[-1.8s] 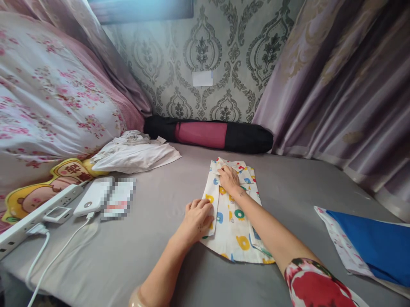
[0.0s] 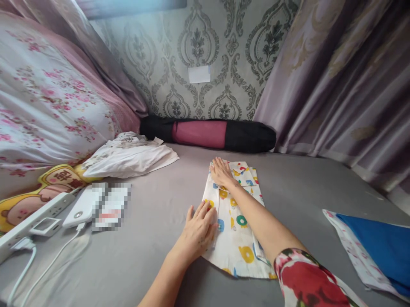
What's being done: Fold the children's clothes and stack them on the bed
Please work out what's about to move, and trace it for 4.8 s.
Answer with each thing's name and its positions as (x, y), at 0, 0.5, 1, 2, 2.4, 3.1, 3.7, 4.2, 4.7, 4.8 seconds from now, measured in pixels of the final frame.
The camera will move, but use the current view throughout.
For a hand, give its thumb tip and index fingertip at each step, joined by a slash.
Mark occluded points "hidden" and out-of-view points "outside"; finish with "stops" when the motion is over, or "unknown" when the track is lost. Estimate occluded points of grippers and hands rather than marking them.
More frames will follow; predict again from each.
left hand: (213, 225)/(217, 212) (216, 228)/(218, 213) (206, 219)/(211, 206) (199, 214)/(202, 204) (199, 214)/(202, 204) stops
right hand: (210, 167)/(213, 161) (211, 170)/(215, 164) (210, 167)/(214, 161) (215, 169)/(218, 163) (221, 171)/(225, 165) (231, 169)/(236, 164) (238, 169)/(245, 165) (233, 174)/(239, 169) (226, 175)/(232, 169) (225, 176)/(231, 170)

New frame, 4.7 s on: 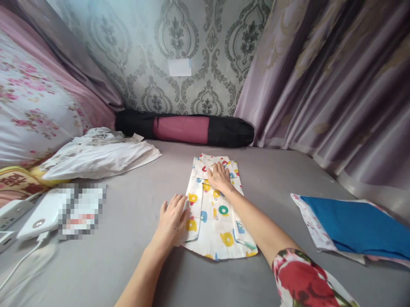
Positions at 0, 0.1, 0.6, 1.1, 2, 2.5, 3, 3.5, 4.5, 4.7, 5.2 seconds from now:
white children's shirt with colorful letter print: (216, 206) (216, 206) (216, 206) (216, 206) (216, 206) (216, 206) (216, 205) (217, 198) (216, 189) stops
left hand: (186, 209)/(189, 198) (186, 209)/(189, 198) (186, 210)/(192, 199) (187, 213)/(194, 202) (196, 218)/(196, 216) (189, 249)/(195, 232) (174, 241)/(191, 240) (188, 222)/(187, 225) (188, 204)/(188, 198) (205, 209)/(207, 196) (211, 211)/(213, 196)
right hand: (210, 169)/(216, 163) (208, 170)/(215, 164) (200, 166)/(203, 159) (197, 165)/(199, 159) (222, 176)/(220, 171) (249, 253)/(239, 236) (258, 250)/(239, 238) (252, 229)/(243, 229) (249, 211)/(245, 207) (238, 212)/(233, 200) (216, 219)/(213, 199)

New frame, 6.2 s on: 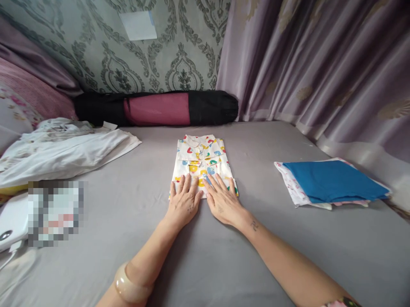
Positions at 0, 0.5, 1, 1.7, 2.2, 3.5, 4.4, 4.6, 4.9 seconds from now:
white children's shirt with colorful letter print: (203, 167) (203, 167) (203, 167) (203, 167) (203, 167) (203, 167) (202, 165) (203, 167) (206, 192)
left hand: (200, 192)/(197, 178) (194, 189)/(187, 176) (181, 183)/(180, 171) (165, 179)/(167, 168) (160, 179)/(164, 169) (204, 199)/(203, 188) (177, 193)/(190, 180) (172, 196)/(188, 183) (164, 229)/(188, 216)
right hand: (208, 195)/(203, 180) (216, 188)/(216, 174) (208, 190)/(196, 178) (197, 194)/(184, 184) (180, 200)/(166, 189) (211, 185)/(207, 172) (235, 184)/(219, 177) (237, 187)/(218, 181) (254, 217)/(227, 211)

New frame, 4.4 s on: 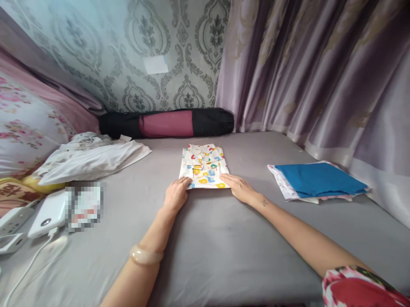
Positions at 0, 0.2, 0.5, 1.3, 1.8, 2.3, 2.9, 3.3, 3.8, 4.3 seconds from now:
white children's shirt with colorful letter print: (204, 168) (205, 169) (207, 188) (206, 176) stops
left hand: (183, 191)/(193, 181) (179, 194)/(192, 183) (173, 218)/(193, 208) (182, 168)/(184, 172) (184, 168)/(184, 169) (184, 167)/(181, 170) (201, 174)/(199, 167) (202, 177)/(198, 169) (200, 176)/(188, 169) (197, 169)/(195, 165)
right hand: (233, 184)/(219, 178) (235, 186)/(218, 181) (249, 209)/(226, 204) (226, 166)/(226, 169) (226, 164)/(224, 163) (226, 165)/(223, 164) (205, 172)/(202, 164) (205, 174)/(205, 165) (215, 173)/(220, 163) (209, 168)/(210, 161)

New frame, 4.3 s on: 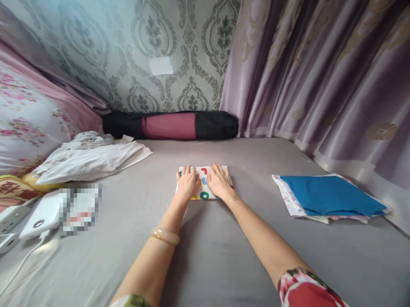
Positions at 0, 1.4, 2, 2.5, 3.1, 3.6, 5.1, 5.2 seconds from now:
right hand: (209, 174)/(210, 167) (207, 176)/(206, 168) (210, 175)/(213, 166) (216, 173)/(220, 166) (210, 180)/(211, 170) (203, 179)/(205, 169) (182, 178)/(187, 169) (182, 178)/(186, 168)

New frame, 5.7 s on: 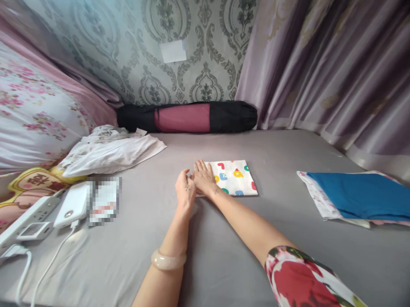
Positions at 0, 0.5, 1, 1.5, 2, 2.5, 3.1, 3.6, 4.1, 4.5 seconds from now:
left hand: (189, 175)/(190, 170) (187, 178)/(191, 170) (203, 182)/(206, 173) (211, 184)/(209, 175) (215, 186)/(208, 175) unknown
right hand: (192, 173)/(195, 163) (192, 189)/(193, 171) (210, 174)/(210, 164) (217, 171)/(216, 162) (222, 171)/(223, 163) (232, 170)/(236, 162) (230, 180)/(233, 169) (237, 165)/(233, 166) (238, 168)/(232, 163) (241, 159)/(236, 156)

